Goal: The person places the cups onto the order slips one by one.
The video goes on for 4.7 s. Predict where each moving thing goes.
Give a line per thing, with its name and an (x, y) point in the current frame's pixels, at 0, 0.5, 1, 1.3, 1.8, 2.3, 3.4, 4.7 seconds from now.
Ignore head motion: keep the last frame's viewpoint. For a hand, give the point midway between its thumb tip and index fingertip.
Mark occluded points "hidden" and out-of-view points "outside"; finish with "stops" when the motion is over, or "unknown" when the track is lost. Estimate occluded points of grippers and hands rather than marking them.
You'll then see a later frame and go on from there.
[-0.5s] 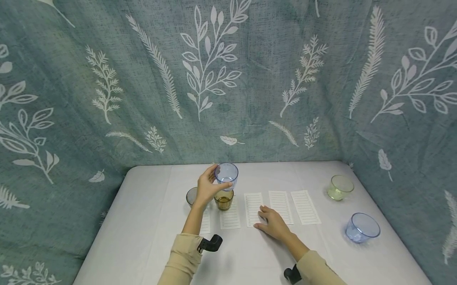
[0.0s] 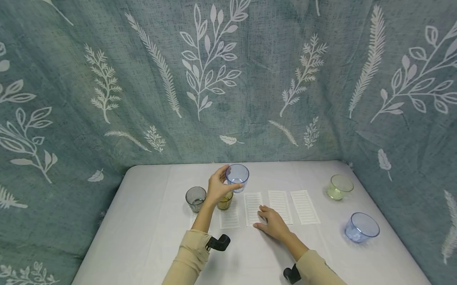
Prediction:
blue glass cup: (237, 177) (247, 182) (252, 186) (254, 189) (254, 194) stops
left hand: (240, 173) (249, 178) (255, 182) (257, 184) (257, 189) (258, 190) (256, 187) (179, 202)

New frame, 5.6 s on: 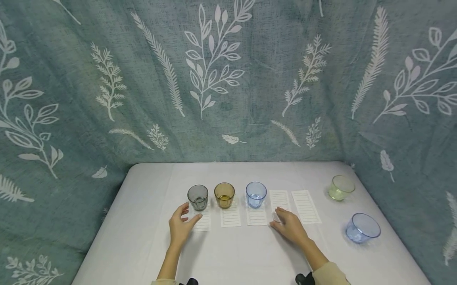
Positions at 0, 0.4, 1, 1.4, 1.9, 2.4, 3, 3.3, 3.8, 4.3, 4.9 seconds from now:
blue glass cup: (363, 228) (363, 228) (363, 228) (363, 228) (363, 228) (363, 228) (363, 228) (363, 228) (362, 228) (359, 224) (335, 202)
left hand: (201, 206) (214, 199) (243, 204) (269, 205) (280, 208) (281, 212) stops
right hand: (276, 214) (261, 215) (264, 213) (286, 207) (326, 203) (355, 207) (364, 216) (365, 219) (367, 220) (364, 218) (340, 197)

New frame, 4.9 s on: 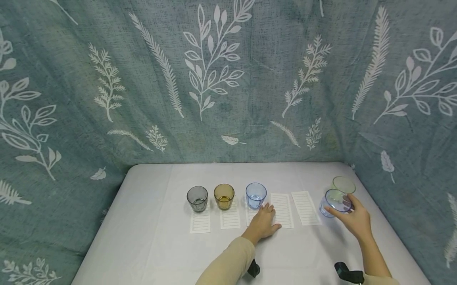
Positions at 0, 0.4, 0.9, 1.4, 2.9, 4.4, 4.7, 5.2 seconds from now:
blue glass cup: (336, 203) (315, 194) (293, 191) (285, 194) (287, 200) stops
white paper order slip: (306, 208) (306, 208) (306, 208) (306, 208) (306, 208) (312, 209) (312, 209) (314, 215)
left hand: (280, 215) (281, 215) (281, 215) (281, 215) (281, 214) (308, 225) (309, 228) (309, 232)
right hand: (340, 199) (320, 189) (298, 185) (290, 187) (291, 195) (350, 178) (349, 177) (348, 182)

